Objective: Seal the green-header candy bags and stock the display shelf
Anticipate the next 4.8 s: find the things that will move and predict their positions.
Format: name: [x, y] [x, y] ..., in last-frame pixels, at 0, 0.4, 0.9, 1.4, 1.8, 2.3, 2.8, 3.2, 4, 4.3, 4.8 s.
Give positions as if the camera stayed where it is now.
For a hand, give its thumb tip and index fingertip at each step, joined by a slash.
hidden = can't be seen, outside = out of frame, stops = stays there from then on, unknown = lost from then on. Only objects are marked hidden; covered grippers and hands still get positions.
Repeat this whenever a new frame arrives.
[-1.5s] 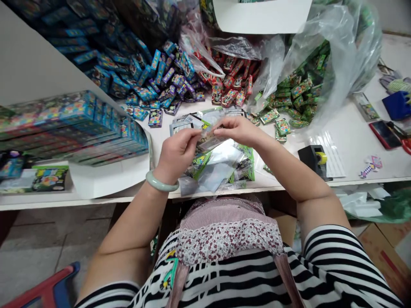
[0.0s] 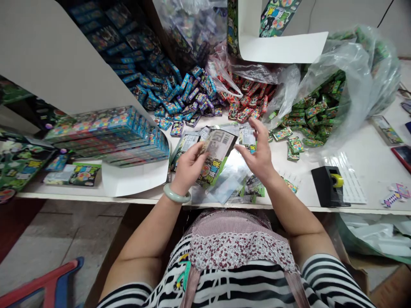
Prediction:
green-header candy bag: [215, 157] [224, 154] [222, 171] [228, 191] [223, 195] [217, 196] [214, 200] [231, 192] [233, 191] [232, 192] [241, 195]
piece of clear tape: hidden hidden hidden hidden hidden hidden hidden hidden [301, 175] [299, 177] [276, 176]
left hand: [211, 153]/[212, 144] [218, 161]/[219, 156] [214, 161]/[212, 152] [219, 177]/[218, 164] [212, 169]/[210, 170] [212, 171]/[208, 171] [204, 182]/[206, 178] [223, 175]/[222, 172] [224, 173]/[221, 169] [226, 173]/[222, 169] [233, 173]/[233, 172]
right hand: [228, 150]/[231, 134] [230, 155]/[235, 156] [232, 183]/[238, 177] [238, 176]/[239, 164] [232, 171]/[234, 165] [223, 172]/[226, 170] [221, 182]/[220, 181] [239, 170]/[240, 170] [304, 175]/[303, 172] [301, 180]/[299, 180] [278, 174]/[279, 176]

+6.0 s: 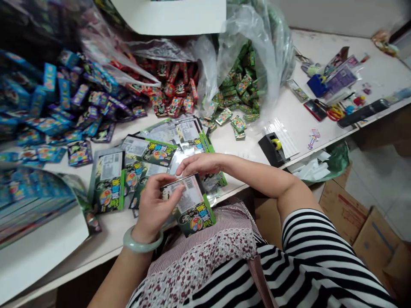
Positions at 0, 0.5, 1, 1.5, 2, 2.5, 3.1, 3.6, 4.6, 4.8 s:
green-header candy bag: [189, 205] [163, 189] [158, 185] [167, 184] [161, 183] [161, 189] [164, 187] [141, 192] [145, 186] [151, 184]
small green candy box: [238, 123] [239, 125] [218, 141] [223, 141] [193, 161] [196, 184] hidden hidden hidden hidden
small red candy box: hidden hidden hidden hidden [169, 110] [169, 110] [169, 110] [172, 108] [184, 138] [171, 155]
left hand: [179, 186]/[170, 180] [136, 183]/[120, 176] [141, 191]/[122, 179] [169, 198]/[171, 169] [171, 196]/[158, 164] [172, 202]/[158, 170] [174, 202]/[158, 171] [157, 201]/[126, 172] [160, 197]/[135, 170] [164, 196]/[140, 167]
right hand: [183, 172]/[180, 173] [239, 125]/[241, 123] [222, 135]/[216, 132] [221, 147]/[223, 136] [202, 176]/[182, 163] [208, 189]/[189, 183] [190, 189]/[169, 167] [176, 112]/[178, 102] [187, 150]/[178, 131] [182, 168]/[164, 144]

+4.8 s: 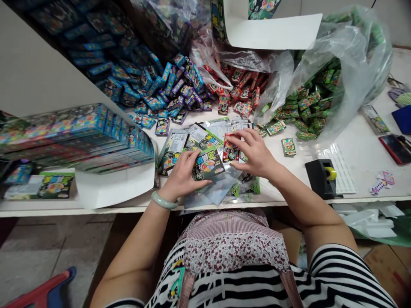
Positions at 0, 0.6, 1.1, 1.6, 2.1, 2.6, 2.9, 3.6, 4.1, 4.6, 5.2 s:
green-header candy bag: [204, 166] [211, 176] [200, 166] [188, 166] [195, 169] [201, 167] [206, 167] [196, 165] [186, 165] [197, 166] [203, 170]
small red candy box: [231, 149] [232, 175] hidden hidden hidden hidden hidden hidden hidden hidden hidden
small purple candy box: hidden hidden hidden [206, 106] [236, 145] [239, 145] [230, 161] hidden hidden hidden hidden
small blue candy box: hidden hidden [196, 79] [196, 79] [196, 79] [196, 79] [196, 79] [196, 79] [201, 88] [234, 155] [238, 150]
left hand: [209, 180]/[202, 150] [214, 189]/[210, 158] [209, 181]/[196, 150] [197, 180]/[182, 148] [202, 182]/[191, 152] [209, 181]/[199, 151] [210, 182]/[202, 152] [206, 180]/[191, 149] [196, 178]/[180, 148] [205, 180]/[192, 151] [210, 184]/[202, 154]
right hand: [232, 162]/[227, 138] [231, 186]/[220, 161] [214, 125]/[213, 121] [206, 103]/[209, 106] [245, 142]/[239, 141] [237, 153]/[239, 135] [235, 172]/[224, 154] [209, 108]/[210, 106] [203, 94]/[205, 92] [235, 156]/[232, 149] [235, 166]/[237, 143]

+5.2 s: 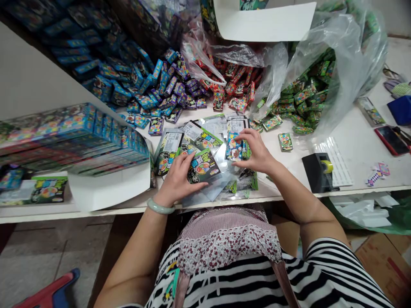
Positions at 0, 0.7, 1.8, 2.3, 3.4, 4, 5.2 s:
green-header candy bag: [199, 168] [212, 175] [222, 191] [222, 192] [222, 194] [222, 194] [222, 188]
small blue candy box: [234, 146] [231, 174] hidden hidden hidden hidden hidden
left hand: [207, 182]/[197, 152] [215, 189]/[208, 158] [216, 187]/[208, 165] [211, 172]/[210, 166] [213, 176]/[215, 180] [214, 174]/[215, 179] [209, 175]/[206, 171]
right hand: [232, 162]/[232, 140] [229, 191]/[220, 162] [233, 173]/[240, 162] [231, 169]/[231, 162] [228, 178]/[228, 177] [230, 178]/[229, 177] [288, 164]/[285, 162]

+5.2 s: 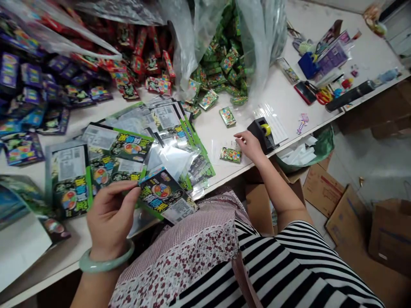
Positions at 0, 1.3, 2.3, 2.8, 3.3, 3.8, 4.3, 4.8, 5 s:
green-header candy bag: [166, 196] [162, 206] hidden hidden hidden hidden hidden hidden hidden
piece of clear tape: [234, 139] [148, 183] hidden hidden hidden hidden hidden hidden hidden
left hand: [140, 189]/[131, 187] [150, 188]/[142, 188] unknown
right hand: [234, 141]/[231, 139] [149, 179]/[152, 180] unknown

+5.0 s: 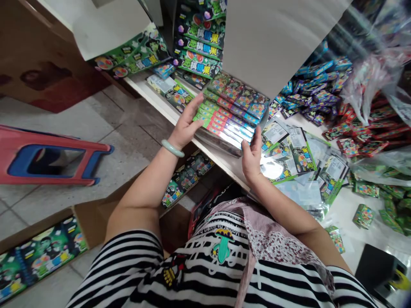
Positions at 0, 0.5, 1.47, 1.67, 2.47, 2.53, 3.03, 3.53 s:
stack of filled candy packs: [230, 111] [232, 115] [224, 126] [220, 123] [221, 125] [221, 125] [222, 125] [222, 129]
white cardboard display box: [228, 126] [230, 124] [230, 116] stops
left hand: [204, 122]/[201, 96] [223, 114]/[224, 104] [228, 118]/[227, 119] [227, 119]/[225, 119] [229, 119]/[224, 120] [229, 118]/[224, 121] [227, 119]/[223, 120] [225, 120]/[222, 126]
right hand: [244, 141]/[261, 124] [241, 127]/[244, 116] unknown

